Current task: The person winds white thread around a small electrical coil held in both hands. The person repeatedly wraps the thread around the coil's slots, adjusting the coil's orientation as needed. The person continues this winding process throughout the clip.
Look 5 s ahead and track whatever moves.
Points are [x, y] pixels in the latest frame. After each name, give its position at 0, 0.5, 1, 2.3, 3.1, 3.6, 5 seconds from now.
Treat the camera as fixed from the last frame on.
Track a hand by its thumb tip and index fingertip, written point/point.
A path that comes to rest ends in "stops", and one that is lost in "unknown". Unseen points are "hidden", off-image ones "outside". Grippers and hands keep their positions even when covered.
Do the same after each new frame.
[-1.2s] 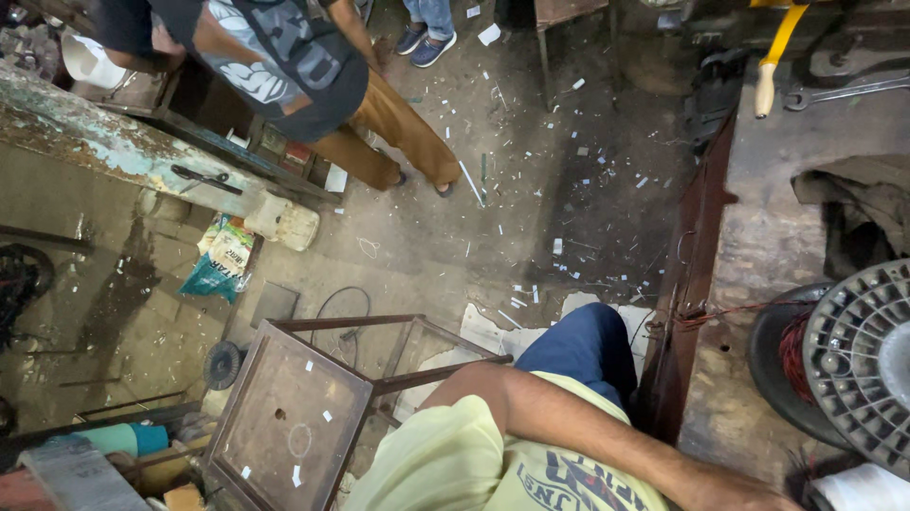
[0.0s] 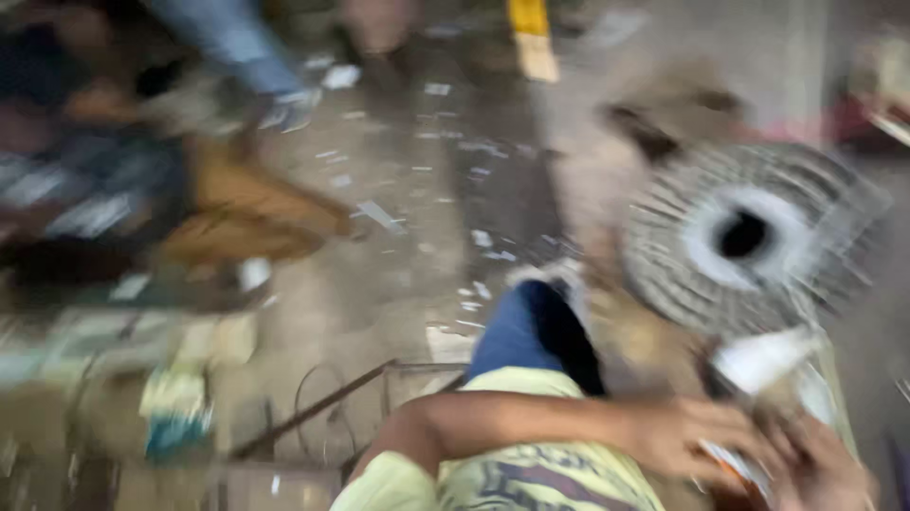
small metal stator coil with copper windings: [737, 468] [699, 441] [702, 441] [688, 446] stops
white thread strand: hidden [726, 390] [727, 390] [753, 444] [708, 490] [682, 495] [731, 476]
left hand: [727, 479]/[750, 456] [685, 460]/[701, 430] [684, 464]/[697, 428] [671, 457]/[694, 431] [659, 465]/[696, 437] [662, 463]/[691, 437] [659, 454]/[679, 466]
right hand: [801, 410]/[782, 396] [757, 397]/[734, 418] [756, 394]/[733, 425] [787, 461]/[750, 469] [726, 501]/[689, 502] [696, 501]/[669, 506] [760, 488]/[720, 498]

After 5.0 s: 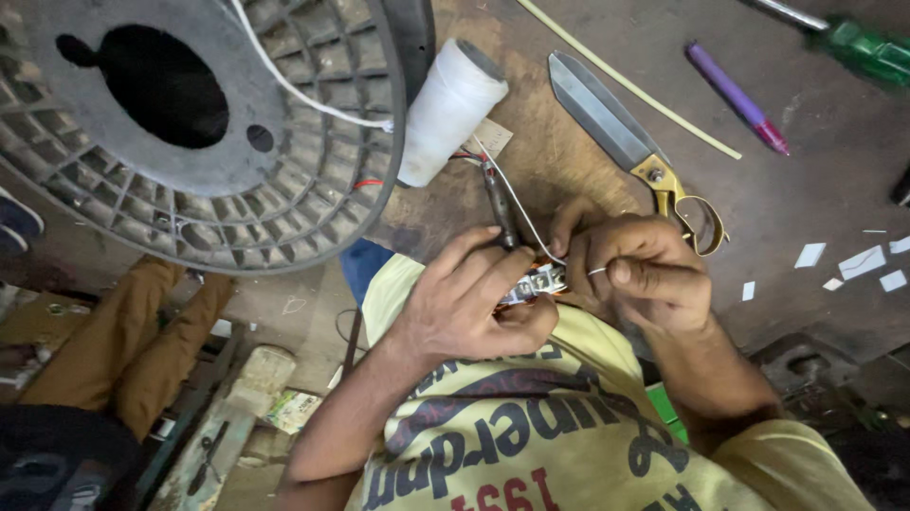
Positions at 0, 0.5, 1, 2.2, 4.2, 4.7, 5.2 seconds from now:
small metal stator coil with copper windings: [537, 282] [525, 286] [506, 294] [510, 292] [574, 297] [543, 292] [550, 303]
white thread strand: [596, 271] [578, 289] [546, 314] [551, 295] hidden [568, 212] [579, 229]
left hand: [527, 296]/[542, 305] [521, 300]/[528, 308] [505, 311]/[499, 277] [517, 307]/[524, 317] [581, 318]/[581, 269] [554, 316]/[533, 276] [554, 327]/[536, 285]
right hand: [623, 270]/[604, 294] [597, 289]/[584, 314] [562, 319]/[569, 338] [563, 294]/[563, 321] unknown

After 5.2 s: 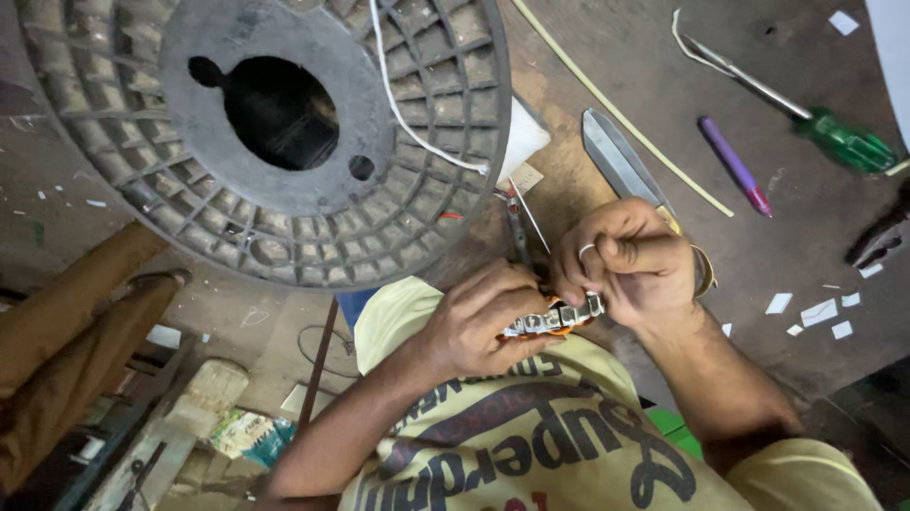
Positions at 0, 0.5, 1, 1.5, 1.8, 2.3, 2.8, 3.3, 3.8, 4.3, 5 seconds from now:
small metal stator coil with copper windings: [555, 318] [540, 320] [546, 315] [546, 316] [553, 313] [553, 313] [557, 312] [564, 311] [569, 309] [574, 306] [573, 299]
white thread strand: [584, 251] [605, 303] [576, 358] [567, 367] [603, 342] [609, 331] [609, 315] [614, 314] [618, 315] [622, 332] [553, 263]
left hand: [554, 342]/[541, 301] [547, 338]/[544, 295] [550, 337]/[545, 292] [549, 330]/[538, 295] [546, 331]/[542, 302] [537, 326]/[557, 337] [543, 331]/[557, 334] [543, 342]/[558, 331] [555, 342]/[564, 335] [560, 336]/[569, 331] [552, 329]/[560, 327]
right hand: [617, 243]/[606, 279] [635, 308]/[616, 321] [586, 373]/[580, 373] [577, 382]/[572, 372] [625, 350]/[609, 357] [639, 333]/[622, 345] [635, 317]/[613, 339] [637, 319]/[609, 335] [642, 320]/[617, 336] [642, 332]/[627, 344] [566, 261]/[573, 292]

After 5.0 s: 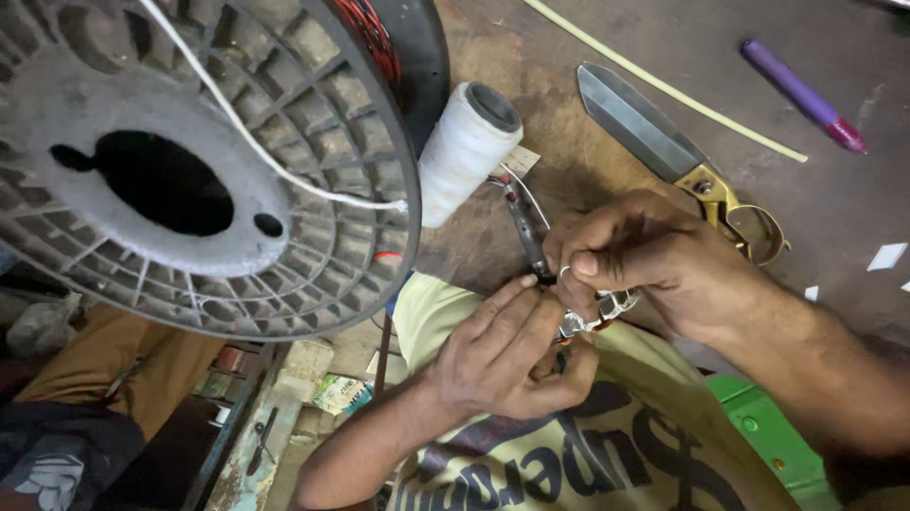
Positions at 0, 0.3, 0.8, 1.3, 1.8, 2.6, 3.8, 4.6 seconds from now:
small metal stator coil with copper windings: [591, 311] [587, 307] [565, 336] [563, 333] [565, 336] [563, 348] [557, 350] [560, 340]
white thread strand: [563, 271] [554, 251] [591, 268] [536, 248] [546, 254] [579, 278] [566, 299] [573, 407]
left hand: [571, 340]/[578, 342] [574, 344]/[566, 352] [584, 359]/[553, 325] [575, 355]/[554, 319] [573, 354]/[545, 326] [565, 352]/[552, 325] [558, 359]/[544, 327] [556, 357]/[541, 318]
right hand: [577, 272]/[590, 303] [568, 254]/[576, 282] [617, 262]/[608, 288] [558, 234]/[572, 265] [567, 242]/[590, 271] [608, 278]/[602, 301] [591, 310]/[587, 325] [572, 415]/[573, 411]

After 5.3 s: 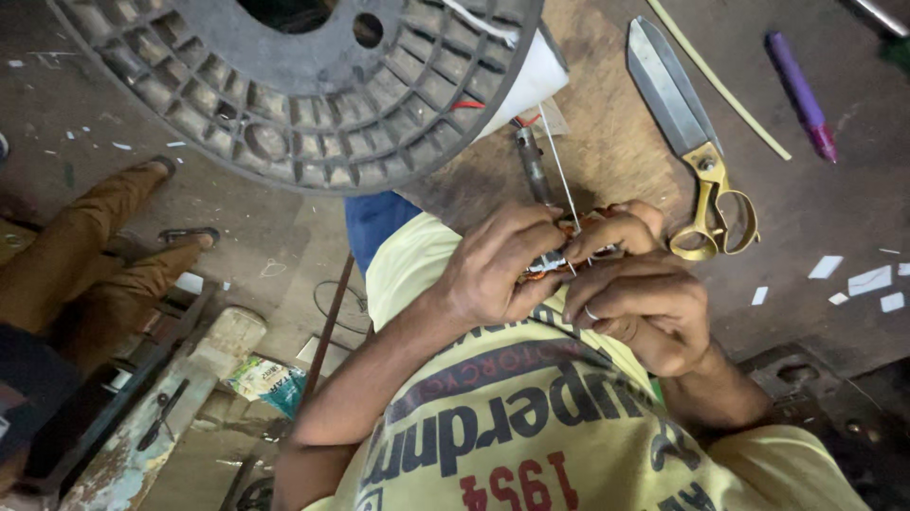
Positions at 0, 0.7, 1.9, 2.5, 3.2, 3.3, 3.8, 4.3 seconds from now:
small metal stator coil with copper windings: [572, 255] [572, 251] [576, 256] [572, 258] [595, 259] [597, 260] [592, 255] [591, 246]
white thread strand: [590, 312] [634, 292] [635, 228] [641, 247] [657, 251] [655, 250] [650, 264] [641, 221]
left hand: [562, 273]/[559, 233] [561, 273]/[571, 281] [584, 278]/[560, 240] [586, 280]/[578, 271] [577, 270]/[583, 291] [574, 273]/[581, 292] [575, 269]/[586, 286] [570, 263]/[588, 276]
right hand: [591, 330]/[585, 323] [667, 312]/[642, 317] [667, 225]/[640, 253] [669, 242]/[656, 270] [688, 248]/[679, 282] [689, 244]/[677, 279] [677, 258]/[674, 286] [670, 212]/[659, 257]

